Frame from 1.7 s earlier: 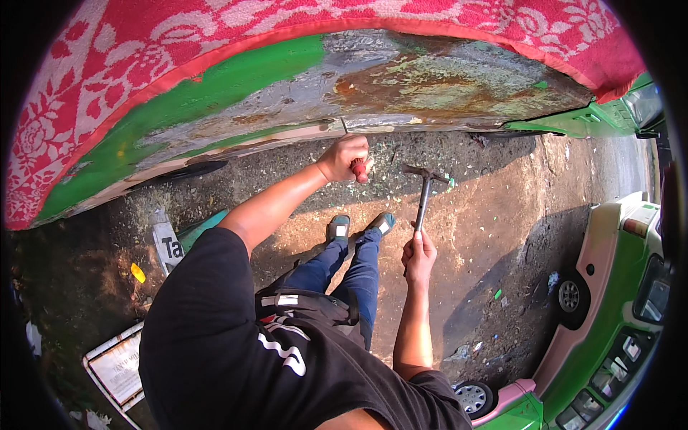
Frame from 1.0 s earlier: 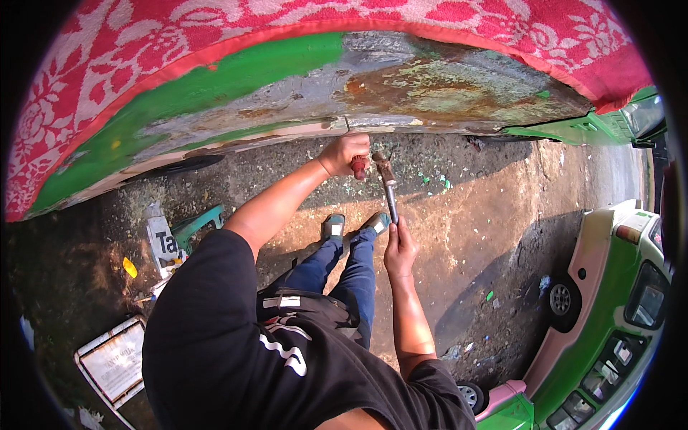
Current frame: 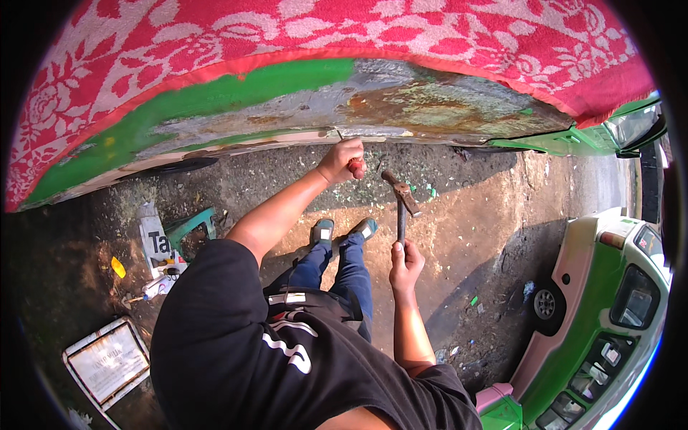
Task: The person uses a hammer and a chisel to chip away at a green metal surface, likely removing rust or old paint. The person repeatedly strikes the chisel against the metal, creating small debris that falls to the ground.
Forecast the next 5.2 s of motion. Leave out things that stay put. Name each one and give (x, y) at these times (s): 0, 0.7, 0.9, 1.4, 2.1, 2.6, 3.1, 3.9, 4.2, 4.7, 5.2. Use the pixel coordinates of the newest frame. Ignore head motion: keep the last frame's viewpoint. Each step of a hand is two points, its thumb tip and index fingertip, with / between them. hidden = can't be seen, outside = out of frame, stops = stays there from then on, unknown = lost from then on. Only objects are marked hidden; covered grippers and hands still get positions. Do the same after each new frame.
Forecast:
metal hammer: (401, 212) (404, 216) (403, 214) (414, 209) (397, 200) (395, 208) (410, 206) (412, 193) (430, 193) (424, 188) (417, 198)
red-handled chisel: (354, 164) (361, 164) (361, 165) (361, 151) (362, 160) (341, 156) (366, 165) (373, 160) (378, 151) (366, 157) (377, 161)
left hand: (365, 165)/(353, 161) (365, 167)/(360, 161) (367, 166)/(361, 160) (368, 153)/(361, 151) (367, 158)/(362, 157) (348, 160)/(341, 156) (368, 169)/(365, 162) (373, 162)/(371, 155) (379, 153)/(375, 149) (370, 160)/(365, 153) (379, 161)/(373, 157)
right hand: (396, 244)/(395, 242) (399, 248)/(396, 248) (398, 246)/(395, 246) (396, 234)/(391, 233) (393, 234)/(388, 236) (390, 239)/(383, 240) (403, 239)/(396, 241) (403, 221)/(391, 227) (415, 221)/(403, 225) (416, 218)/(406, 222) (410, 226)/(400, 232)

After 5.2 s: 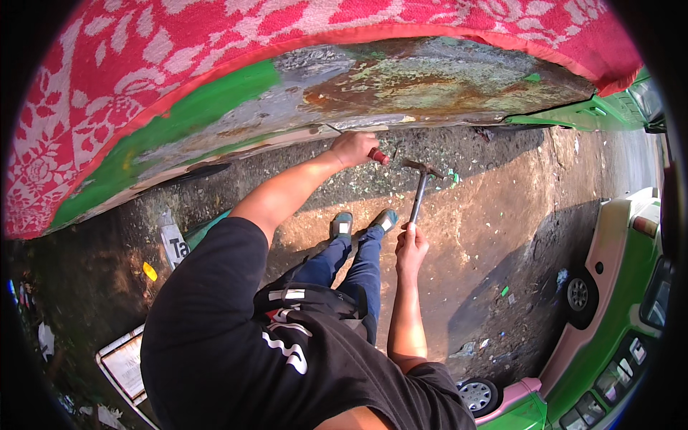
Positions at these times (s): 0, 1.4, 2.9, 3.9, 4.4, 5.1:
metal hammer: (419, 191) (414, 188) (418, 208) (409, 195) (420, 190) (415, 176)
red-handled chisel: (374, 154) (371, 155) (372, 159) (380, 152) (382, 146) (382, 140)
right hand: (412, 223)/(403, 230) (409, 217)/(399, 225) (398, 236)/(386, 243) (394, 222)/(384, 231) (408, 217)/(396, 226) (407, 206)/(396, 218)

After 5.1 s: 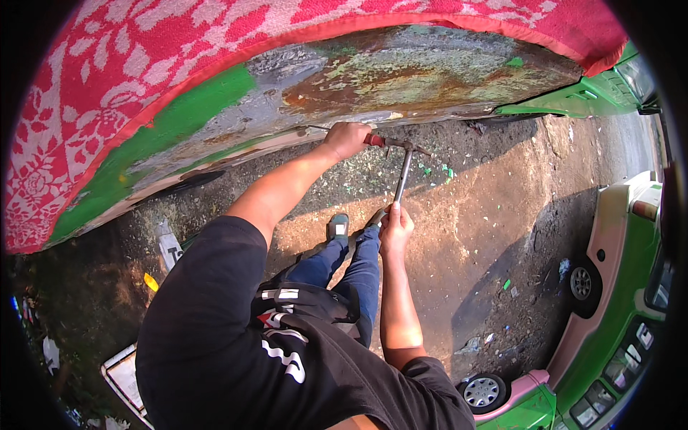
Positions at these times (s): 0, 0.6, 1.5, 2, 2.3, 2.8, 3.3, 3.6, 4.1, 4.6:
metal hammer: (404, 172) (428, 182) (405, 191) (390, 194) (402, 199) (421, 203) (414, 208) (413, 199) (401, 196) (357, 213)
red-handled chisel: (370, 139) (355, 160) (339, 166) (324, 169) (310, 168) (310, 176) (315, 175) stops
left hand: (367, 142)/(364, 137) (352, 161)/(351, 154) (352, 167)/(335, 161) (336, 166)/(322, 162) (324, 166)/(314, 161) (318, 174)/(314, 169) (320, 173)/(323, 168) (318, 173)/(320, 165) (315, 170)/(316, 167) (315, 168)/(315, 162)
right hand: (397, 202)/(387, 215) (420, 209)/(407, 217) (398, 221)/(388, 232) (389, 228)/(380, 240) (400, 236)/(391, 248) (419, 243)/(412, 254) (422, 243)/(417, 254) (422, 238)/(418, 249) (414, 233)/(410, 245) (376, 242)/(381, 235)

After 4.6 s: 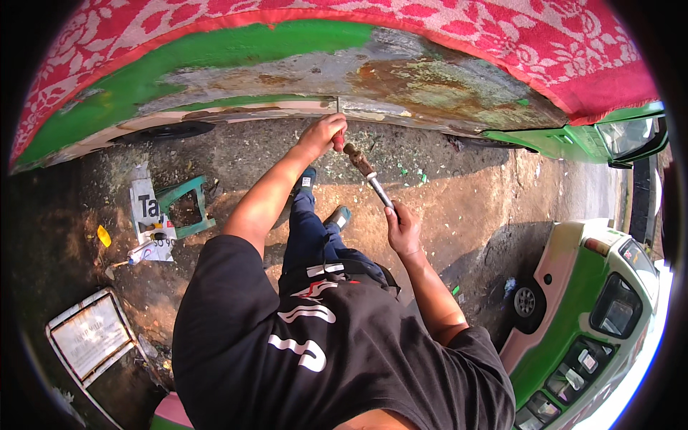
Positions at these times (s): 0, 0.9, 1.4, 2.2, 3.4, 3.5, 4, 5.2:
metal hammer: (373, 182) (372, 180) (374, 179) (372, 181) (374, 178) (376, 176) (405, 187) (417, 189)
red-handled chisel: (338, 139) (337, 132) (337, 132) (340, 129) (344, 136) (350, 136) (366, 130) (376, 136)
left hand: (335, 137)/(340, 131) (336, 132)/(337, 128) (339, 131)/(340, 128) (341, 128)/(340, 123) (343, 138)/(345, 132) (349, 135)/(351, 129) (354, 129)/(363, 125) (369, 135)/(369, 132)
right hand: (387, 209)/(389, 205) (384, 209)/(389, 204) (386, 208)/(390, 204) (382, 206)/(386, 200) (388, 211)/(395, 207) (389, 208)/(395, 205) (407, 215)/(407, 215) (411, 215)/(405, 217)

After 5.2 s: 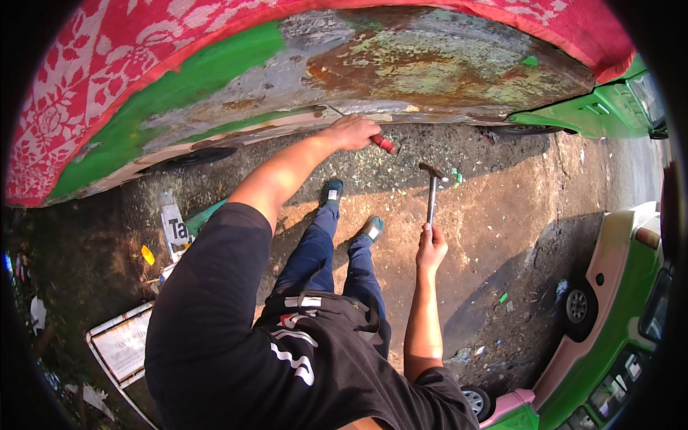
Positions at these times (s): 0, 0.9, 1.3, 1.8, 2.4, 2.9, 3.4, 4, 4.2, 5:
metal hammer: (432, 193) (440, 187) (387, 165) (437, 171) (432, 181) (438, 195) (443, 215) (407, 205) (382, 197) (229, 203)
red-handled chisel: (377, 140) (378, 129) (374, 135) (332, 131) (371, 138) (363, 158) (326, 192) (253, 214) (233, 219) (177, 238)
left hand: (368, 140)/(369, 136) (368, 128)/(369, 125) (368, 133)/(369, 131) (331, 134)/(329, 129) (367, 141)/(367, 134) (362, 163)/(362, 155) (333, 195)/(338, 185) (269, 210)/(266, 199) (247, 213)/(245, 203) (181, 228)/(181, 223)
right hand: (427, 224)/(422, 227) (410, 200)/(404, 191) (391, 191)/(385, 183) (415, 198)/(411, 186) (421, 209)/(416, 200) (432, 231)/(424, 225) (438, 254)/(433, 242) (410, 243)/(408, 246) (389, 235)/(388, 233) (245, 236)/(255, 224)

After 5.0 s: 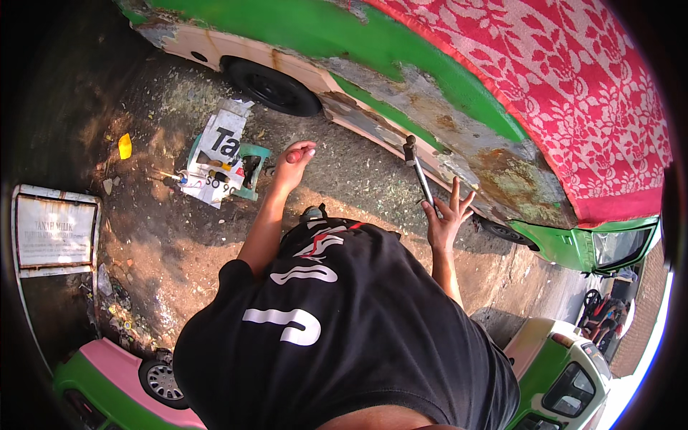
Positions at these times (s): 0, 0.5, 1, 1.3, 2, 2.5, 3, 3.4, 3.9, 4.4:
metal hammer: (420, 175) (427, 175) (444, 168) (436, 164) (388, 153) (382, 151) (359, 153) stops
red-handled chisel: (295, 155) (293, 150) (301, 152) (319, 139) (328, 122) (330, 122) (330, 122) (333, 123) (334, 115) (333, 123)
left hand: (314, 151)/(314, 146) (311, 145)/(312, 142) (317, 147)/(318, 143) (329, 135)/(331, 131) (330, 123)/(336, 117) (333, 121)/(339, 114) (327, 123)/(335, 117) (330, 119)/(335, 115) (334, 116)/(338, 111) (332, 122)/(335, 118)
right hand: (423, 204)/(430, 201) (426, 203)/(431, 202) (440, 188)/(442, 194) (436, 185)/(440, 193) (390, 174)/(398, 182) (386, 172)/(394, 180) (367, 171)/(375, 178) (360, 175)/(366, 178) stops

